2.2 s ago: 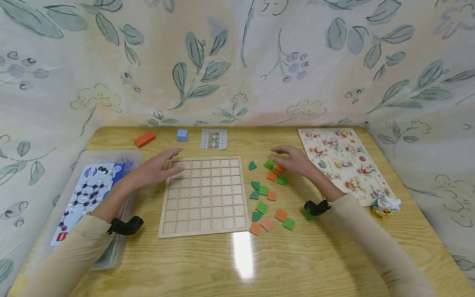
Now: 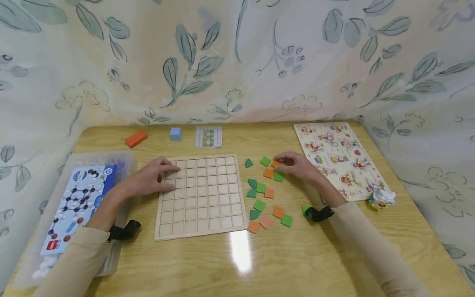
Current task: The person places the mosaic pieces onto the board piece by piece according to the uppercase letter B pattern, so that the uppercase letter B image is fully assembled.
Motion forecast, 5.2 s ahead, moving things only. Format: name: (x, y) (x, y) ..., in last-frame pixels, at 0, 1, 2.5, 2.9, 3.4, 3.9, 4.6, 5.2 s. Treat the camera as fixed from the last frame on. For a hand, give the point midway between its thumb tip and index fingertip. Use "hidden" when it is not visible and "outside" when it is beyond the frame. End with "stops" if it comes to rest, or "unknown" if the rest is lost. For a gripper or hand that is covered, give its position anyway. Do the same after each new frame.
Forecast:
orange square tile: (275, 163) (277, 164) (219, 163) (193, 170) stops
right hand: (276, 163) (278, 166) (221, 166) (193, 172) (192, 174) (191, 174) (221, 170) (274, 166)

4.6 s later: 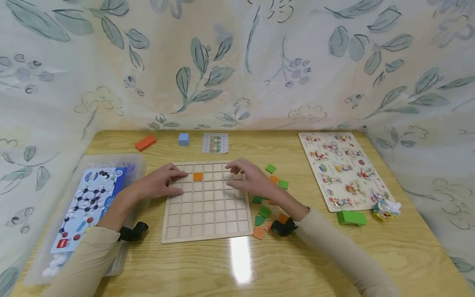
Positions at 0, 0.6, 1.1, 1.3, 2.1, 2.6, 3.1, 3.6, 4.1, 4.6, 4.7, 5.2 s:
light green square tile: (271, 168) (271, 168) (271, 168) (271, 168) (271, 169) (270, 168) (269, 167) (269, 166) (267, 175) (267, 175) (267, 175) (212, 172)
right hand: (228, 175) (279, 172) (272, 169) (271, 168) (270, 170) (269, 168) (268, 167) (267, 167) (266, 157) (266, 177) (265, 175) (211, 174)

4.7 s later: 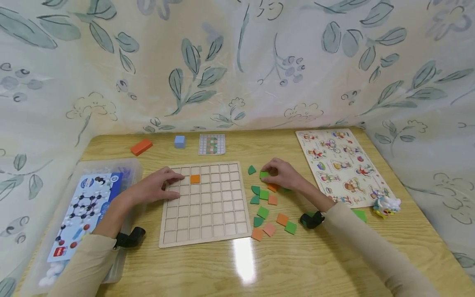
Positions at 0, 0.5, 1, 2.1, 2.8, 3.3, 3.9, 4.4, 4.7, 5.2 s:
light green square tile: (264, 175) (209, 174) (204, 177) stops
right hand: (263, 175) (207, 176) (203, 180) (242, 165) (251, 168) (251, 169) (251, 168) (252, 169) (252, 171) (249, 165)

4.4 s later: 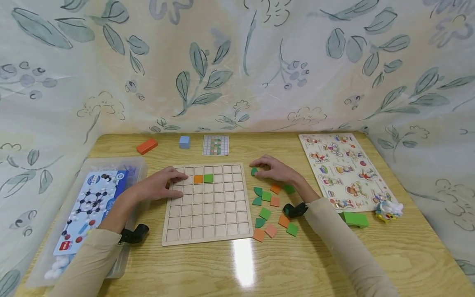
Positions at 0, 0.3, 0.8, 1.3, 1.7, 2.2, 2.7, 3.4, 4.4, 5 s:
dark green quarter-circle tile: (254, 172) (254, 171) (251, 164) (221, 170) (217, 175) stops
right hand: (255, 170) (255, 173) (252, 166) (221, 172) (216, 176) (215, 176) (217, 177) (225, 165) (267, 188) (272, 187)

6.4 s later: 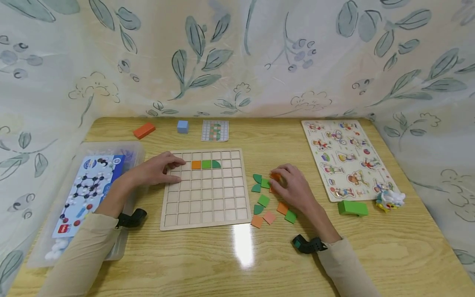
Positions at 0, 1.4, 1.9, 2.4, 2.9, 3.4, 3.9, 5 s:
orange square tile: (276, 176) (219, 175) (215, 173) stops
light green square tile: (266, 183) (266, 183) (266, 183) (266, 183) (266, 183) (266, 183) (265, 184) (206, 177)
right hand: (272, 178) (219, 177) (216, 175) (217, 177) (268, 182) (273, 187) (268, 186) (210, 181)

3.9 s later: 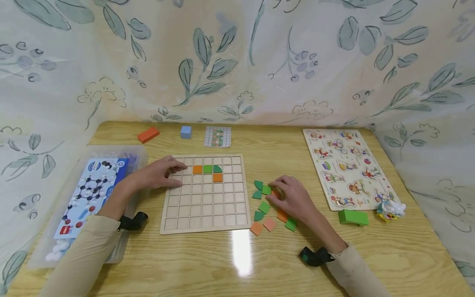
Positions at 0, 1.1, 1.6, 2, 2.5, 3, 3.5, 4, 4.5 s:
light green square tile: (266, 190) (208, 182) (202, 179) (197, 176) stops
right hand: (269, 192) (212, 185) (205, 181) (199, 178) (198, 180) (210, 187) (273, 195) (277, 199) (278, 201)

